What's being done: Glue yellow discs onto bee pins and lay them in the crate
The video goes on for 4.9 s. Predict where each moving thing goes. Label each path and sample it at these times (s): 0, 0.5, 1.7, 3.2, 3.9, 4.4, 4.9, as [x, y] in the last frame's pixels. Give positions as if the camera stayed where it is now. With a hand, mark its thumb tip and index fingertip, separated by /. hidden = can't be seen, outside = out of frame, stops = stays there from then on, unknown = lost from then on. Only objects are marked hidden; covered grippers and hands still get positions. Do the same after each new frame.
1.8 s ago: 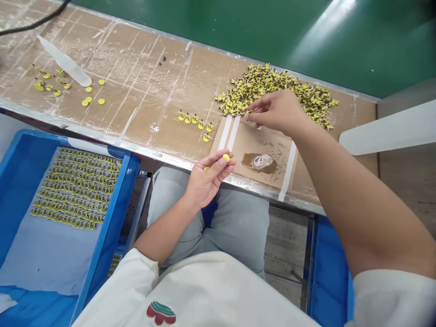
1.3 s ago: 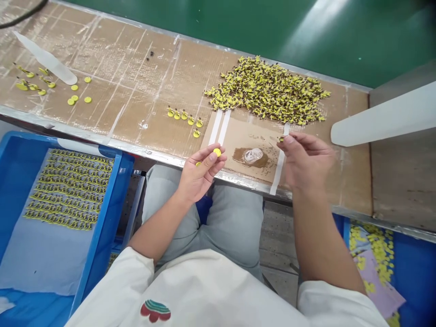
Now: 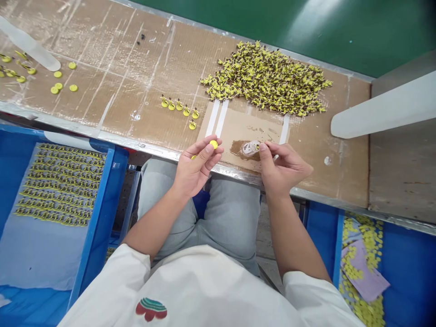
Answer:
yellow disc: [214, 144] [214, 143] [222, 149] [232, 160] stops
yellow and black bee pin: [260, 145] [262, 146] [288, 152] [239, 160] [235, 159] stops
yellow disc: [193, 157] [194, 157] [201, 161] [206, 169] stops
left hand: [213, 145]/[214, 138] [215, 146]/[214, 136] [222, 151]/[222, 142] [231, 160]/[236, 153] [230, 162]/[233, 152] stops
right hand: [263, 146]/[266, 144] [265, 149]/[271, 143] [296, 147]/[299, 145] [244, 159]/[254, 154] [239, 161]/[249, 154] [238, 162]/[247, 155] [237, 164]/[246, 157]

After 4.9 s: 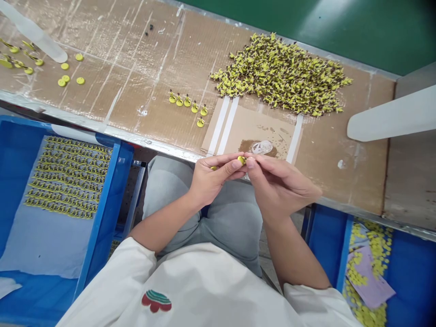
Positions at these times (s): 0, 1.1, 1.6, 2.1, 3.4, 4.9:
yellow disc: [240, 160] [237, 158] [236, 155] [228, 149] [196, 135] [197, 133]
yellow and black bee pin: [244, 161] [239, 159] [239, 155] [230, 148] [197, 132] [198, 130]
yellow disc: hidden hidden hidden hidden [177, 164] [201, 178]
yellow disc: [213, 168] hidden [212, 168] [204, 162] [171, 158] [193, 167]
left hand: [241, 162]/[242, 153] [238, 160]/[239, 151] [237, 158]/[241, 148] [229, 152]/[229, 144] [163, 141]/[179, 137] [193, 147]/[214, 149]
right hand: [248, 165]/[259, 158] [244, 162]/[251, 156] [242, 153]/[248, 148] [233, 146]/[239, 144] [197, 133]/[200, 128] [210, 180]/[207, 175]

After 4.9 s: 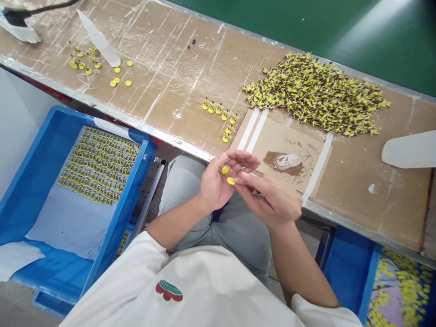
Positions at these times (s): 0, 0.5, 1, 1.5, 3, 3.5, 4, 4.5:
yellow disc: [231, 181] [263, 180] [263, 174] [246, 156] [253, 154] [256, 154] stops
yellow and black bee pin: hidden hidden hidden hidden [325, 151] [326, 161] [330, 159] [322, 159]
yellow disc: [225, 170] [233, 174] [241, 177] [226, 166] [230, 164] [235, 164] stops
left hand: [228, 151]/[248, 155] [264, 174]/[276, 175] [266, 174]/[268, 169] [251, 159]/[247, 149] [257, 160]/[253, 147] [259, 160]/[254, 147] stops
right hand: [236, 184]/[236, 179] [265, 186]/[284, 186] [265, 179]/[280, 175] [283, 130]/[290, 117] [331, 154]/[327, 149] [331, 163]/[328, 155] [332, 162]/[337, 156] [325, 162]/[337, 157]

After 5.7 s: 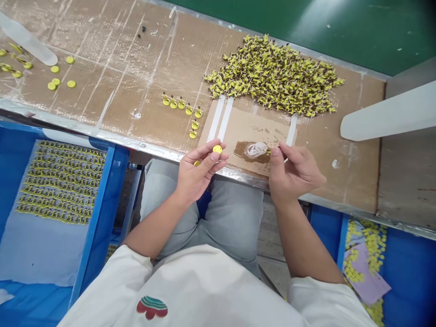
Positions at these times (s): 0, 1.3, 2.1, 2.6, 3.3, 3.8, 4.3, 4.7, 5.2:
yellow disc: [217, 149] [219, 151] [219, 152] [219, 151] [227, 161] [226, 162] stops
yellow and black bee pin: [270, 151] [289, 151] [263, 152] [265, 152] [243, 163] [236, 162] [233, 161] [230, 162] [227, 163]
yellow disc: [197, 163] [198, 164] [198, 164] [197, 164] [203, 171] [200, 171] [201, 171] [200, 171] hidden
left hand: [219, 154]/[218, 141] [219, 153]/[219, 143] [219, 156]/[219, 146] [220, 155]/[218, 145] [227, 163]/[229, 152] [228, 165]/[230, 154] [227, 164]/[228, 153] [226, 164]/[227, 155] [226, 165]/[226, 156]
right hand: [273, 152]/[282, 143] [294, 145]/[296, 144] [268, 149]/[271, 147] [271, 147]/[276, 145] [250, 162]/[259, 156] [242, 162]/[251, 157] [240, 163]/[248, 156] [237, 165]/[246, 159] [234, 165]/[242, 158]

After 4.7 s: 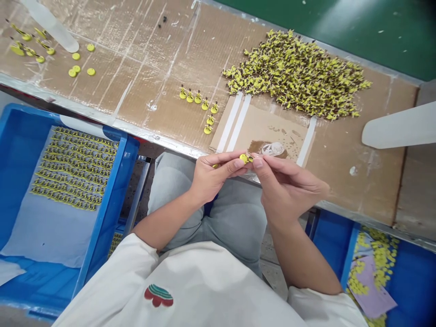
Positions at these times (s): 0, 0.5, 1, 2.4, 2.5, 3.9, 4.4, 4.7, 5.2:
yellow disc: [243, 159] [243, 159] [243, 159] [218, 166] [208, 164] hidden [188, 112] stops
yellow and black bee pin: [249, 159] [247, 159] [246, 159] [220, 164] [210, 162] hidden [188, 108] stops
yellow disc: [215, 166] hidden hidden hidden hidden [137, 175] [162, 187] [203, 187] [189, 172]
left hand: [244, 161]/[243, 152] [244, 162]/[243, 153] [245, 166]/[243, 154] [219, 189]/[216, 169] [206, 186]/[204, 164] [128, 153]/[149, 147] [153, 157]/[183, 154] [203, 196]/[208, 177] [188, 176]/[188, 162]
right hand: [256, 162]/[265, 156] [252, 162]/[262, 156] [253, 161]/[260, 157] [224, 176]/[231, 168] [212, 172]/[220, 165] [180, 114]/[186, 108] [162, 188]/[168, 178] [205, 190]/[218, 182] [268, 124]/[269, 120]

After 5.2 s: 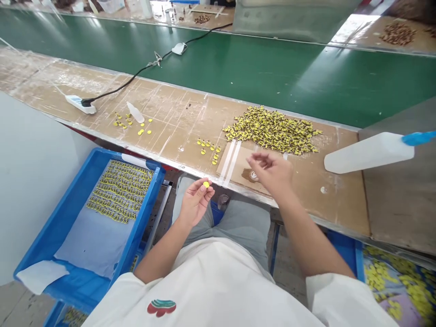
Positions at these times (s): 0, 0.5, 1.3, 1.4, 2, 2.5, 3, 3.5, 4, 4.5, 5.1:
yellow disc: [206, 184] [192, 195] [217, 179] [224, 175] [240, 161] [238, 161] [238, 161] [238, 161] [238, 161] [245, 174] [249, 180]
yellow and black bee pin: hidden [228, 135] [272, 163] [270, 167] [276, 170] [261, 173] [259, 173] [263, 174] [261, 175] [274, 177] [255, 181]
left hand: [206, 185]/[205, 180] [193, 196]/[191, 190] [217, 181]/[215, 176] [224, 178]/[221, 171] [239, 161]/[239, 156] [237, 162]/[237, 155] [237, 161]/[237, 155] [236, 160]/[235, 153] [235, 161]/[234, 152] [244, 175]/[245, 169] [248, 183]/[250, 176]
right hand: [246, 160]/[249, 158] [228, 141]/[226, 136] [272, 163]/[272, 160] [273, 168]/[273, 165] [279, 171]/[284, 167] [263, 173]/[266, 170] [262, 171]/[264, 170] [265, 174]/[267, 172] [263, 173]/[264, 172] [277, 175]/[279, 174] [259, 181]/[264, 179]

